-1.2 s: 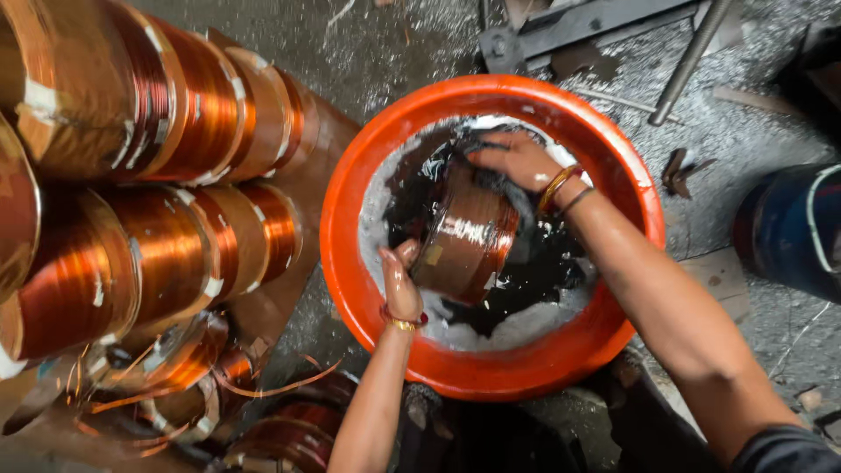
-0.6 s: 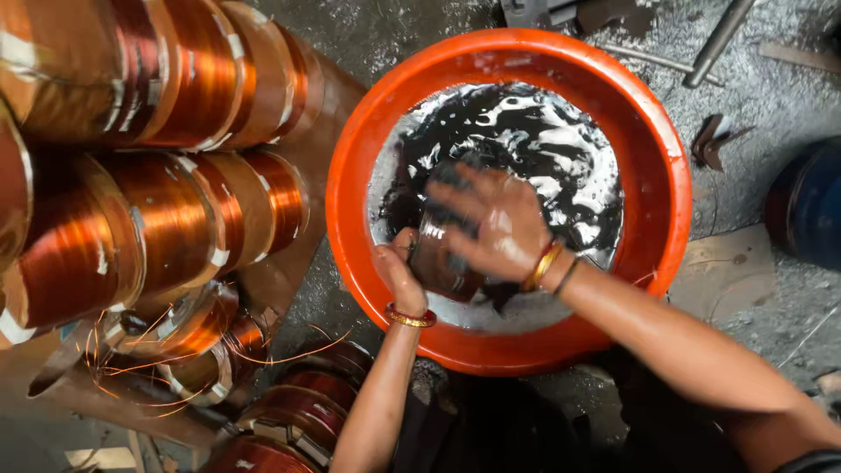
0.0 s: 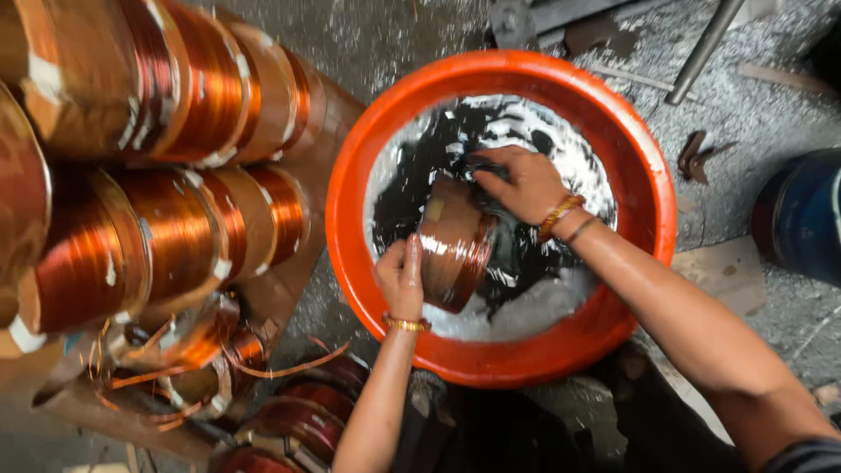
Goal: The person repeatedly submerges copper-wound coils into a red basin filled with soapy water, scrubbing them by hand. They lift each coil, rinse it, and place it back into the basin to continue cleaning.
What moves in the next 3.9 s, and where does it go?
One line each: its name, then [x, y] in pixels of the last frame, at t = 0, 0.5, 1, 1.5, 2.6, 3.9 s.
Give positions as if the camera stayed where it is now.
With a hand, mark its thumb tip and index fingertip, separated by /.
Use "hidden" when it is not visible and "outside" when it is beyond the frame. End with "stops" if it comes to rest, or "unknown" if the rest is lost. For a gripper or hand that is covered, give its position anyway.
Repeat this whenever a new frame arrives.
copper-wound coil with brown paper wrap: [456, 246] [455, 241] [458, 218] [454, 238] [444, 255] [445, 227]
dark scrubbing cloth: [489, 187] [460, 216] [429, 249] [441, 221] [456, 199] hidden
left hand: [413, 234]/[416, 255] [409, 225]/[415, 258] [366, 240]/[405, 230] [375, 245]/[397, 245] [401, 241]/[415, 258] [394, 220]/[417, 234]
right hand: [474, 184]/[472, 161] [522, 191]/[504, 164] [427, 307]/[402, 261] [431, 268]/[416, 220] [436, 227]/[431, 189] [446, 226]/[435, 232]

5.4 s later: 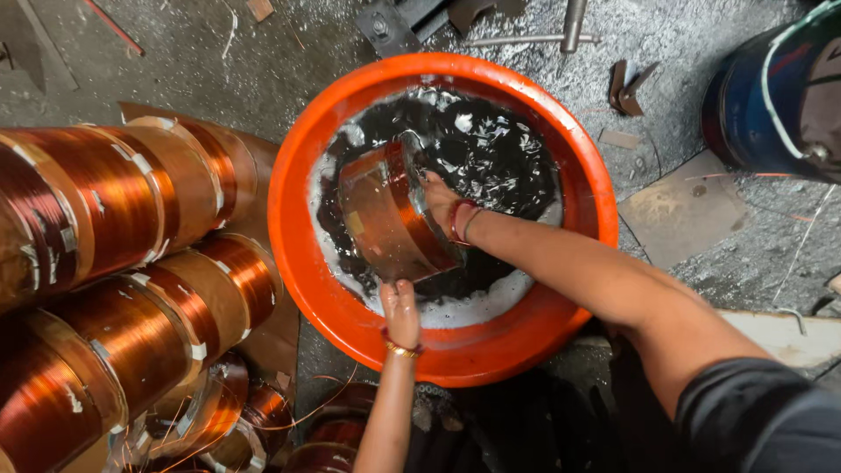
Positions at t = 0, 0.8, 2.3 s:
copper-wound coil with brown paper wrap: [393, 217] [383, 258] [424, 239]
left hand: [407, 280]/[396, 256] [326, 225]/[355, 225] [482, 263]/[481, 229]
right hand: [414, 221]/[419, 217] [424, 257]/[409, 249] [448, 199]/[417, 169]

